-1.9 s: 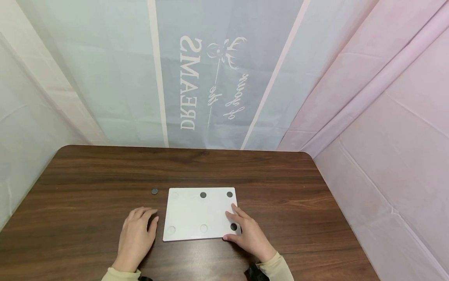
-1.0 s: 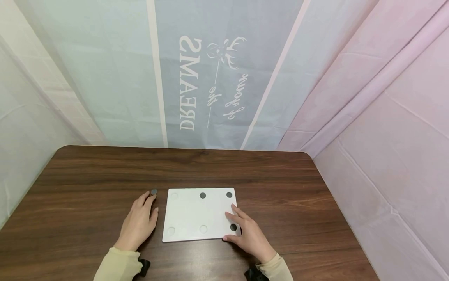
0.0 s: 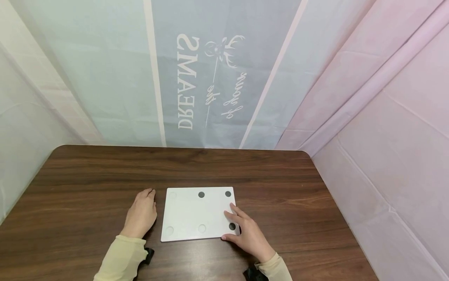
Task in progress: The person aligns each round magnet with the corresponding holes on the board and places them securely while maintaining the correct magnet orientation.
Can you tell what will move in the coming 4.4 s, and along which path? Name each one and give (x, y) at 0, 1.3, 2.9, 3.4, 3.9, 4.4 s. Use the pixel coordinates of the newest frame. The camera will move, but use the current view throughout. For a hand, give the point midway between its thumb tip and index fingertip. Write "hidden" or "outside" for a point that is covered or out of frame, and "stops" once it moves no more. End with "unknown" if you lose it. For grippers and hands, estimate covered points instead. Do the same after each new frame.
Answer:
round dark gray magnet: hidden (159, 198) (174, 194) stops
left hand: (155, 198) (161, 202) (176, 196) (176, 196) (174, 197) (176, 200)

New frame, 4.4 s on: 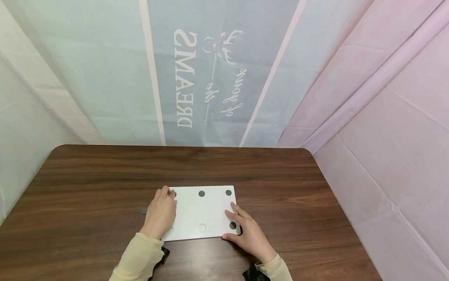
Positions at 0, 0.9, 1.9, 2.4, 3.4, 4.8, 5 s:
round dark gray magnet: (144, 211) hidden hidden (150, 209) (168, 219) (170, 231) (170, 229)
left hand: (176, 199) (155, 207) (148, 212) (153, 211) (172, 224) (172, 232) (171, 231)

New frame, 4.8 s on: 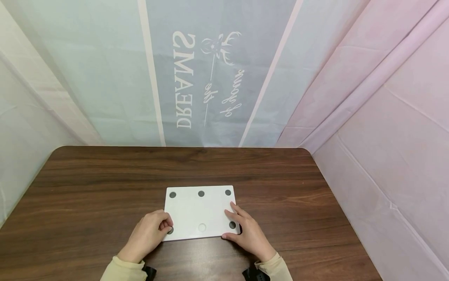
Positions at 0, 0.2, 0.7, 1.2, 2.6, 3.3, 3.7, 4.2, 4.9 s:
round dark gray magnet: (151, 224) (151, 224) (151, 224) (151, 224) (162, 218) (178, 220) (186, 222) (193, 223) (203, 228)
left hand: (172, 231) (171, 230) (157, 222) (154, 225) (166, 221) (181, 223) (189, 225) (196, 226) (206, 230)

